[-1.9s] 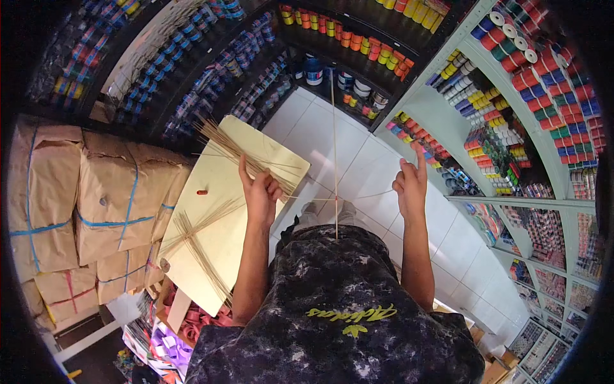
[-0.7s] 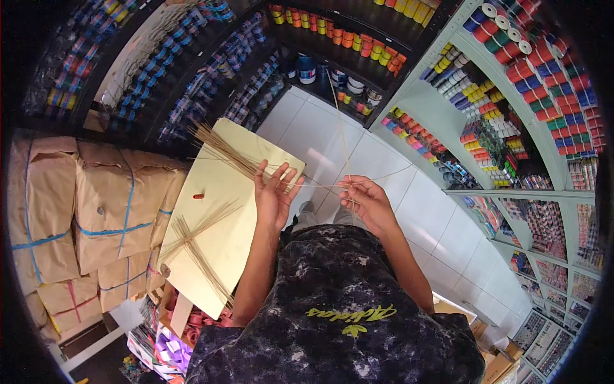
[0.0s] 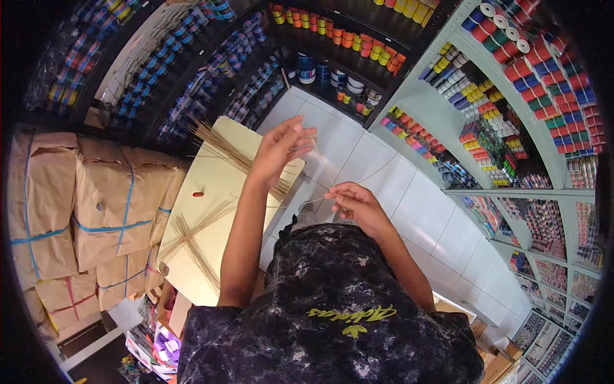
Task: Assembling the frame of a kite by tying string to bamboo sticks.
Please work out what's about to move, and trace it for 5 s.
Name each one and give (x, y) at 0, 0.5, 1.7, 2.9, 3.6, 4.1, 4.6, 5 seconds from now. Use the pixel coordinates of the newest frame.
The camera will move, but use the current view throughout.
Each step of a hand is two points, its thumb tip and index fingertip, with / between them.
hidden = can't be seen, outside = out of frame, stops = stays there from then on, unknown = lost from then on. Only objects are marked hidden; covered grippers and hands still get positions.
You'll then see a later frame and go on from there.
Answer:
crossed bamboo kite frame: (334, 196) (332, 197) (361, 190) (350, 181) (344, 183) (342, 188) stops
left hand: (299, 129)/(304, 120) (304, 130)/(307, 117) (301, 93)/(308, 105) (336, 139)/(342, 131) (316, 126)/(321, 130) (317, 125)/(320, 131) (301, 114)/(306, 113) (300, 111)/(303, 110)
right hand: (339, 197)/(334, 191) (336, 203)/(329, 198) (367, 196)/(358, 189) (357, 188)/(348, 179) (349, 190)/(342, 182) (348, 193)/(341, 186) (347, 197)/(340, 190) (348, 198)/(340, 190)

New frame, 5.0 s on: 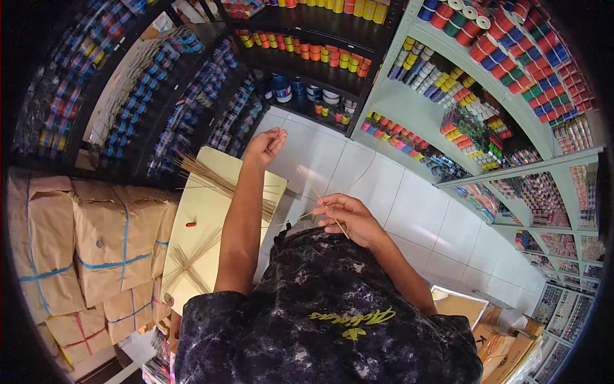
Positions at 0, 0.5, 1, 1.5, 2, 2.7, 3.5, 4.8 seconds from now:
crossed bamboo kite frame: (322, 204) (322, 201) (323, 202) (323, 202) (321, 202) (321, 200) (326, 194) (327, 188)
left hand: (276, 132)/(279, 129) (271, 134)/(281, 141) (284, 138)/(287, 132) (277, 134)/(289, 146) (288, 147)/(293, 143) (279, 140)/(292, 150) (279, 142)/(287, 149) (278, 131)/(285, 128)
right hand: (329, 210)/(321, 203) (329, 206)/(321, 200) (329, 208)/(321, 199) (329, 206)/(322, 200) (328, 205)/(319, 199) (327, 203)/(320, 198) (333, 196)/(324, 189) (331, 193)/(325, 182)

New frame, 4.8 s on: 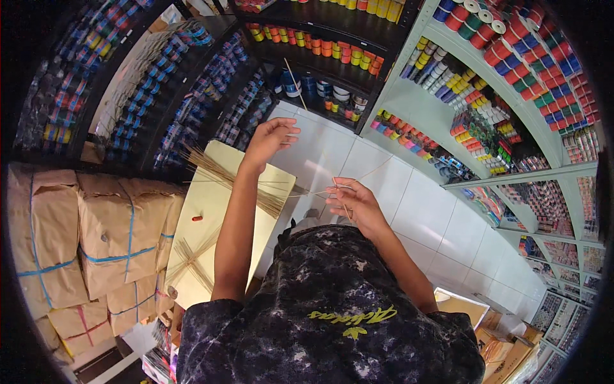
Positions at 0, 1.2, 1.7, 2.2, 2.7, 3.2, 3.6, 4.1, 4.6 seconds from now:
crossed bamboo kite frame: (336, 187) (338, 185) (323, 190) (327, 206) (325, 218) (322, 221) (327, 220) (333, 220) (337, 225)
left hand: (288, 128)/(295, 124) (196, 132)/(212, 128) (359, 144)/(357, 136) (359, 152)/(363, 151) (360, 165)/(366, 165) (340, 159)/(340, 153) (340, 152)/(350, 150) (337, 158)/(339, 155) (348, 161)/(357, 161)
right hand: (340, 193)/(335, 181) (346, 188)/(342, 182) (330, 196)/(325, 191) (332, 214)/(328, 201) (375, 126)/(380, 98) (370, 131)/(363, 132) (343, 184)/(342, 177) (376, 186)/(376, 183) (373, 156)/(374, 152)

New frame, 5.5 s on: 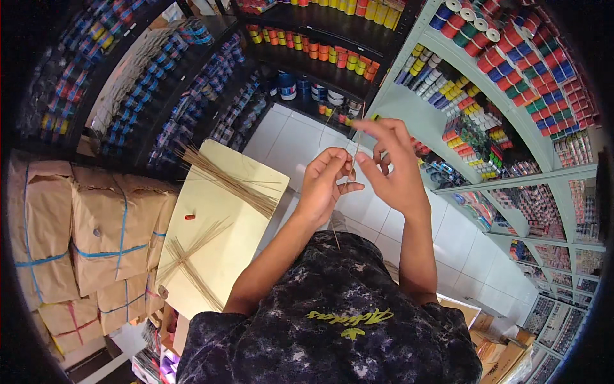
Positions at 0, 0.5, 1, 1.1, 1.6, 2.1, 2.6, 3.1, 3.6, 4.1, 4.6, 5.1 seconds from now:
crossed bamboo kite frame: (332, 221) (328, 218) (327, 216) (327, 216) (333, 213) (340, 210) (346, 207) (345, 203) (343, 193) (340, 195) (331, 203) (329, 204)
left hand: (342, 155)/(349, 158) (346, 164)/(347, 161) (354, 169)/(355, 155) (357, 169)/(358, 154) (348, 166)/(358, 149) (342, 154)/(348, 138) (371, 181)/(384, 165) (342, 155)/(349, 158) (335, 145)/(340, 142) (317, 120)/(325, 116) (298, 111)/(302, 102) (290, 114)/(295, 107)
right hand: (363, 156)/(360, 132) (355, 157)/(355, 149) (387, 160)/(387, 156) (395, 166)/(395, 161) (438, 178)/(440, 169) (448, 172)/(448, 164) (409, 152)/(402, 150) (437, 165)/(435, 162) (380, 187)/(366, 190) (344, 203)/(336, 205) (337, 212)/(331, 215) (335, 212)/(328, 216)

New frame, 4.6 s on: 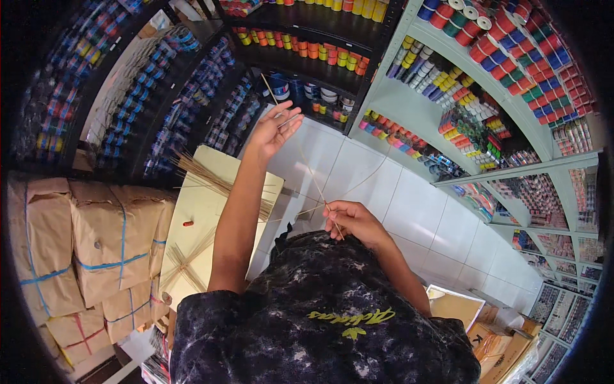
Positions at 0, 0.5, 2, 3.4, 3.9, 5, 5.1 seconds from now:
left hand: (287, 112)/(291, 103) (280, 116)/(284, 108) (268, 119)/(276, 115) (278, 128)/(290, 133) (295, 140)/(302, 143) (285, 125)/(285, 129) (286, 126)/(285, 129)
right hand: (331, 213)/(325, 216) (329, 214)/(322, 218) (328, 218)/(321, 221) (330, 212)/(323, 214) (330, 210)/(322, 211) (336, 203)/(327, 204) (334, 205)/(324, 205)

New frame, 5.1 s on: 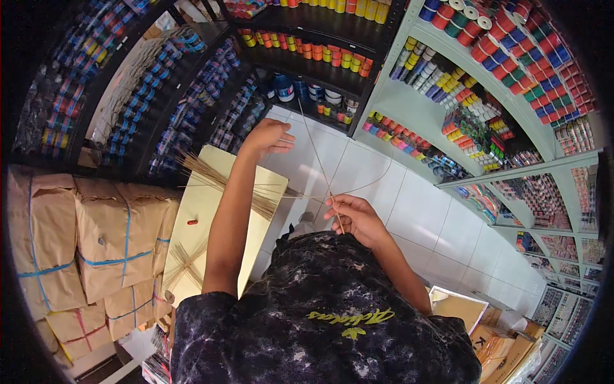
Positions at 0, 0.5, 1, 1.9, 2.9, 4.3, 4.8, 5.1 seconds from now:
crossed bamboo kite frame: (331, 196) (323, 204) (321, 207) (323, 204) (323, 204) (321, 208) (316, 221) (316, 222)
left hand: (291, 126)/(290, 129) (281, 120)/(286, 122) (271, 116)/(273, 119) (271, 115)/(280, 125) (289, 126)/(291, 130) (308, 135)/(312, 136) (360, 155)/(364, 154) (355, 155)/(360, 153)
right hand: (337, 204)/(328, 204) (328, 213)/(322, 214) (327, 218)/(320, 218) (327, 213)/(321, 214) (327, 215)/(323, 213) (327, 218)/(321, 216) (318, 234)/(314, 231) (329, 225)/(325, 221)

